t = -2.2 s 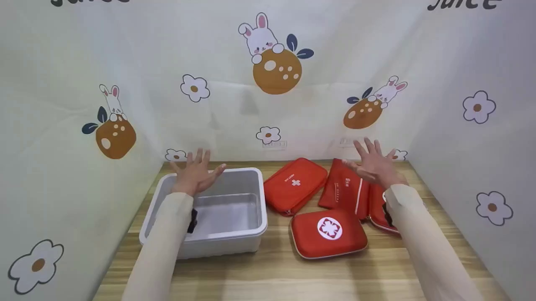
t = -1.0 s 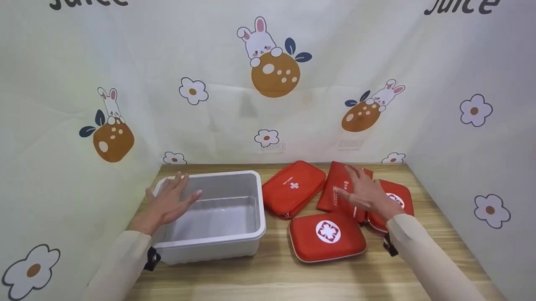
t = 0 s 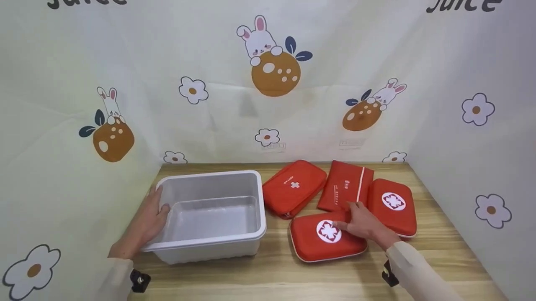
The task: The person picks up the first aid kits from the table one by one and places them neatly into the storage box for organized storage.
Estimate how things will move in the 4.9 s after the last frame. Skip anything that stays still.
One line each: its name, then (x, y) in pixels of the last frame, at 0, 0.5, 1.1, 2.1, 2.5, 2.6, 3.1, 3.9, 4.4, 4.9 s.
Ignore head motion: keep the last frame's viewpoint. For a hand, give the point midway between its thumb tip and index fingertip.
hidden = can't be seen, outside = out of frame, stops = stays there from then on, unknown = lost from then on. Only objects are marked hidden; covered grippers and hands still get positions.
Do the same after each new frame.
red hard first aid case with round emblem: (328, 237) (328, 236) (326, 233) (320, 209) (308, 197) (305, 196) (283, 195) (240, 196) (220, 200) (211, 204)
left hand: (161, 197) (148, 202) unknown
right hand: (337, 217) (336, 226) (339, 218) (340, 191) (331, 180) (327, 179) (305, 179) (266, 179) (248, 182) (236, 187)

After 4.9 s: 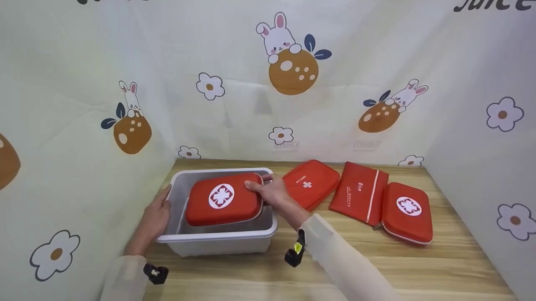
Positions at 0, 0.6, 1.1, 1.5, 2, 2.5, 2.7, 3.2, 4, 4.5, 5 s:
red hard first aid case with round emblem: (224, 200) (220, 207) (215, 212) (212, 216) (211, 219) (215, 222) stops
right hand: (249, 184) (240, 192) (232, 200) (228, 204) (229, 210) (238, 220) (235, 217) (236, 209) (280, 174) (313, 177) (322, 181)

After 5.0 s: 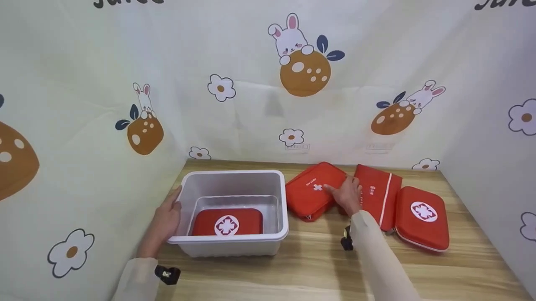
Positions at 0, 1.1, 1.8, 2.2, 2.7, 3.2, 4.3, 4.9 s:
red first aid pouch with white cross: (317, 190) (316, 191) (315, 193) (316, 195) (319, 197) (323, 199) (345, 176) (334, 168)
right hand: (333, 184) (331, 192) (333, 193) (339, 192) (343, 186) (348, 189) (378, 176) (370, 172)

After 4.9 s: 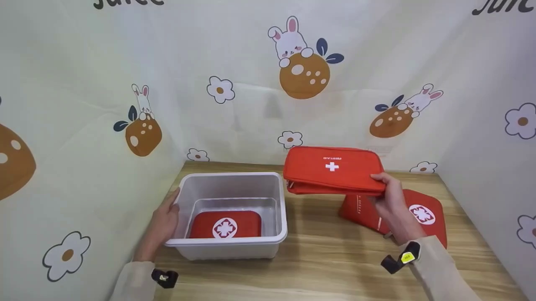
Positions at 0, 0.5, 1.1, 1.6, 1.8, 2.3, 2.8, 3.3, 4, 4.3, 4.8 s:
red first aid pouch with white cross: (333, 171) (305, 176) (276, 183) (252, 196) (243, 201) (230, 207) (223, 208) (225, 212) (228, 217) stops
right hand: (369, 175) (340, 180) (315, 179) (289, 186) (278, 189) (261, 195) (253, 196) (253, 206) (257, 211) (258, 205) (277, 197)

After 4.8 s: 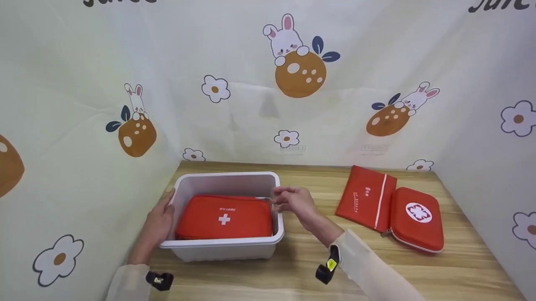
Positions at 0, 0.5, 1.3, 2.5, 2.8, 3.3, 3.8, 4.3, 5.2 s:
right hand: (273, 197) (304, 198) (356, 210) (424, 228) (428, 230) (424, 241) (426, 239) (431, 231) (433, 226)

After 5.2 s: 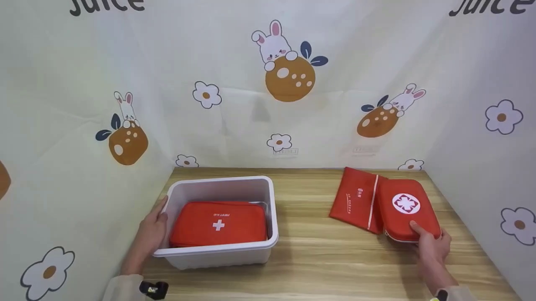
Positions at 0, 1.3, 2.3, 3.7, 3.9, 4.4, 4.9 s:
red hard first aid case with round emblem: (408, 210) (360, 196) (329, 190) (268, 200) (262, 200) (240, 204) (225, 210)
right hand: (425, 225) (381, 207) (355, 199) (300, 192) (294, 194) (274, 194) (257, 197)

